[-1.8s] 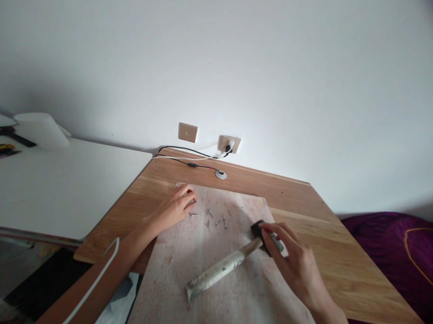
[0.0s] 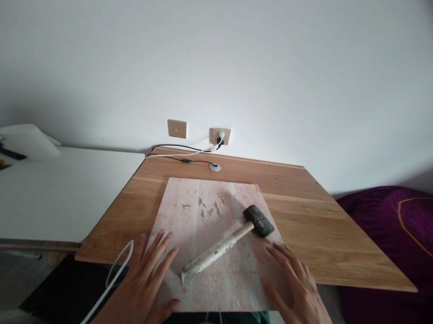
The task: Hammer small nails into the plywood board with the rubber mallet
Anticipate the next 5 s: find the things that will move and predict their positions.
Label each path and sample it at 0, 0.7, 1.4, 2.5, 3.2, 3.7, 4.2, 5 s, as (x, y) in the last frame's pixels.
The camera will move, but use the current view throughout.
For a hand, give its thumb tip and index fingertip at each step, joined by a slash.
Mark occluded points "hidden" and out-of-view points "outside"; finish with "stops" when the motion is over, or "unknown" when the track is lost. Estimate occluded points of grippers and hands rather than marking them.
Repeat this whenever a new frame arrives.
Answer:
plywood board: (212, 232) (172, 223) (154, 214) (159, 216) (214, 244) (222, 254) (224, 252) (224, 247)
left hand: (175, 296)/(179, 251) (102, 265)/(97, 235) (90, 231)/(94, 225) (98, 214)/(98, 214) (149, 246)/(150, 238) (161, 252)/(161, 248) (161, 252)/(162, 248) (203, 231)/(214, 228)
right hand: (268, 278)/(268, 249) (219, 279)/(214, 249) (208, 257)/(203, 240) (222, 259)/(216, 241) (295, 261)/(292, 253) (310, 265)/(308, 255) (306, 264)/(303, 254) (238, 230)/(228, 210)

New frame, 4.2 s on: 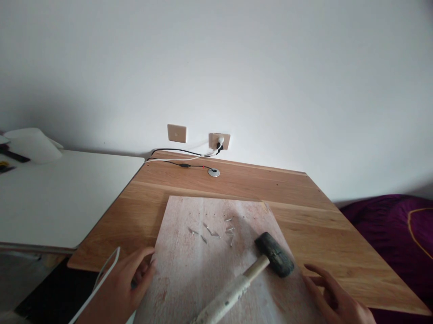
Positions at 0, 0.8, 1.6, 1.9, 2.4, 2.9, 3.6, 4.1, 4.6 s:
rubber mallet with pale handle: (245, 280) (245, 280) (245, 280) (248, 273) (267, 277) (287, 274) (283, 265) (278, 262) (277, 262)
left hand: (155, 262)/(156, 257) (198, 240)/(211, 237) (201, 232)/(215, 234) (201, 224)/(210, 227) (199, 222)/(204, 227) (209, 226)/(210, 223) (219, 241)/(216, 237) (213, 220)/(219, 210) (191, 184)/(218, 201)
right hand: (306, 279)/(304, 268) (235, 240)/(225, 218) (238, 284)/(231, 261) (249, 274)/(246, 256) (260, 270)/(256, 277) (279, 267)/(283, 270) (270, 250)/(279, 261) stops

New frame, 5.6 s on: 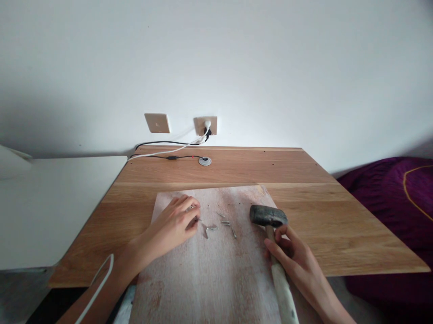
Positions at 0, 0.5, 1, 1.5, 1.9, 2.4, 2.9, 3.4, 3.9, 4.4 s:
rubber mallet with pale handle: (274, 253) (274, 254) (274, 254) (274, 254) (274, 254) (275, 256) (275, 255) (275, 257) (276, 257) (286, 255)
small metal nail: (199, 220) (200, 220) (201, 220) (203, 220) (212, 218) (236, 208) (246, 191) (242, 195) (242, 197) (240, 199)
left hand: (193, 219)/(197, 222) (197, 219)/(200, 224) (198, 220)/(203, 224) (197, 221)/(207, 222) (206, 221)/(221, 217) (235, 210)/(241, 212) (250, 194)/(245, 191) (244, 199)/(243, 192) (242, 200)/(244, 200) (236, 201)/(245, 195)

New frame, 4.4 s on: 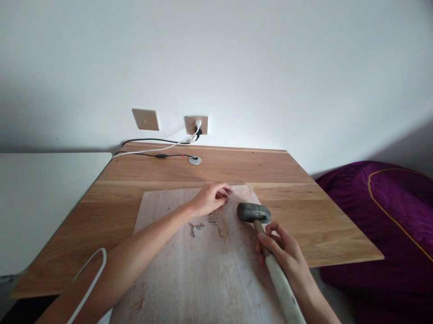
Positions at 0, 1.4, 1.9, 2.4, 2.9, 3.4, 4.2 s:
small metal nail: (227, 198) hidden hidden (239, 199) stops
left hand: (223, 200)/(232, 195) (237, 199)/(251, 202) (234, 198)/(250, 205) (235, 199)/(251, 202) (233, 200)/(248, 192) (234, 202)/(246, 196) (236, 203)/(235, 199)

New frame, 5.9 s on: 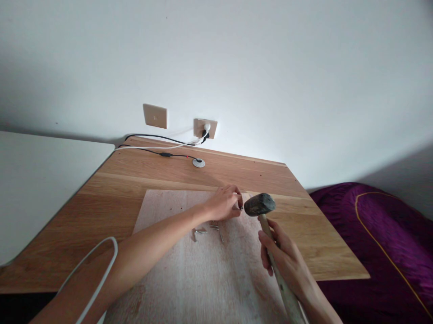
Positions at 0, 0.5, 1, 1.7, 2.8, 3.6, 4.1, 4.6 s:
left hand: (239, 211)/(241, 209) (239, 212)/(240, 209) (240, 212)/(240, 210) (240, 211)/(241, 210) (242, 211)/(241, 208) (239, 210)/(245, 204) (237, 209)/(248, 199) (238, 209)/(247, 200)

